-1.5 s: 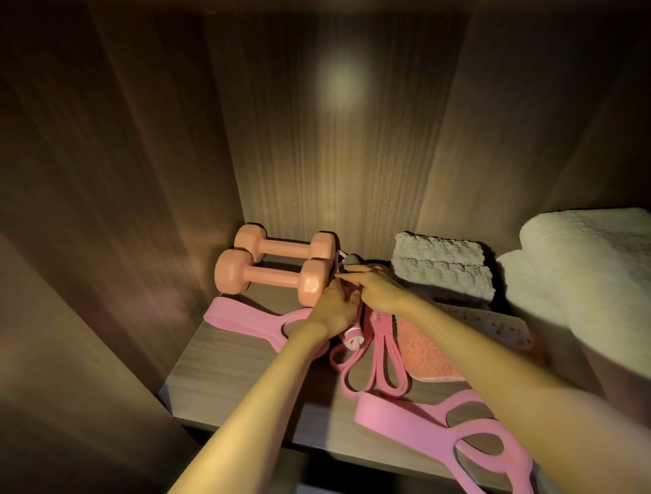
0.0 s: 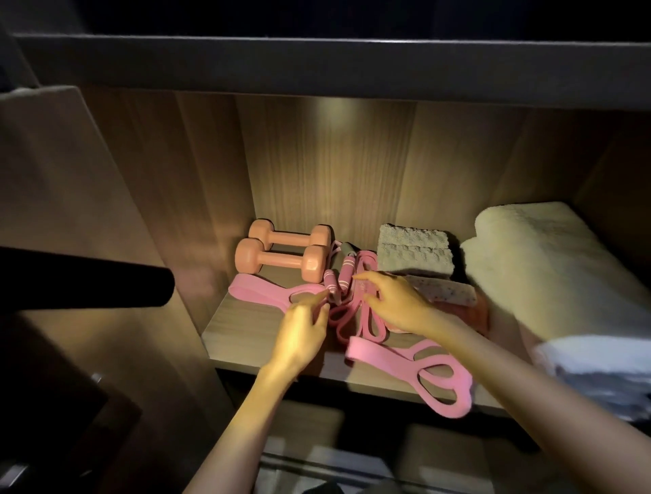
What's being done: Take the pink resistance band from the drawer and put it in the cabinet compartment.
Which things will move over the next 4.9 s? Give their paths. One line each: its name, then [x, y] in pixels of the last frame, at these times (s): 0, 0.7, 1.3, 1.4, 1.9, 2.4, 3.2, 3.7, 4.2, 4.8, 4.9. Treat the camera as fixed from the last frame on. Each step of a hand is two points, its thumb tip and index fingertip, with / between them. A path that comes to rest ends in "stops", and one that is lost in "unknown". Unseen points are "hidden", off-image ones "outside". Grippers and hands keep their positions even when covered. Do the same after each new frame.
pink resistance band with heart-shaped loops: [409, 371] [407, 365] [409, 363] [410, 360] [416, 406] [380, 465] outside [356, 481] [368, 479] [383, 474] [381, 466]
left hand: [326, 303]/[331, 286] [382, 362]/[393, 341] [379, 363]/[386, 335] [377, 364]/[383, 339] [423, 384]/[421, 370] [374, 442]/[368, 416] [362, 476]/[360, 454] [328, 488]/[331, 440] [324, 479]/[346, 444] [348, 453]/[345, 432] [342, 436]/[339, 429]
right hand: [365, 292]/[352, 276] [444, 372]/[445, 343] [452, 350]/[458, 343] [450, 351]/[457, 344] [427, 367]/[428, 353] [403, 437]/[405, 398] [366, 458]/[351, 439] [352, 440]/[343, 412] [359, 424]/[348, 386] [357, 421]/[346, 378] [352, 412]/[342, 368]

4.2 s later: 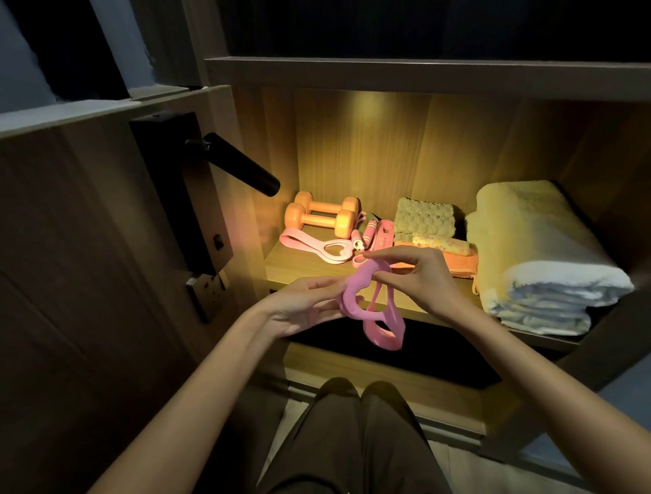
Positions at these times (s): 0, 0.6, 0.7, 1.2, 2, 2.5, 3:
pink resistance band with heart-shaped loops: [374, 309] [383, 306] [383, 304] [354, 285] [314, 264] stops
left hand: [351, 287]/[363, 285] [364, 276]/[363, 277] [361, 275]/[360, 273] [324, 255]/[328, 261] [283, 256]/[281, 258] [292, 252]/[291, 243] [342, 251]/[345, 241]
right hand: [371, 276]/[366, 253] [370, 273]/[365, 250] [368, 271]/[363, 247] [348, 309]/[361, 259] [342, 277]/[339, 260] [347, 279]/[336, 260] [367, 249]/[360, 237]

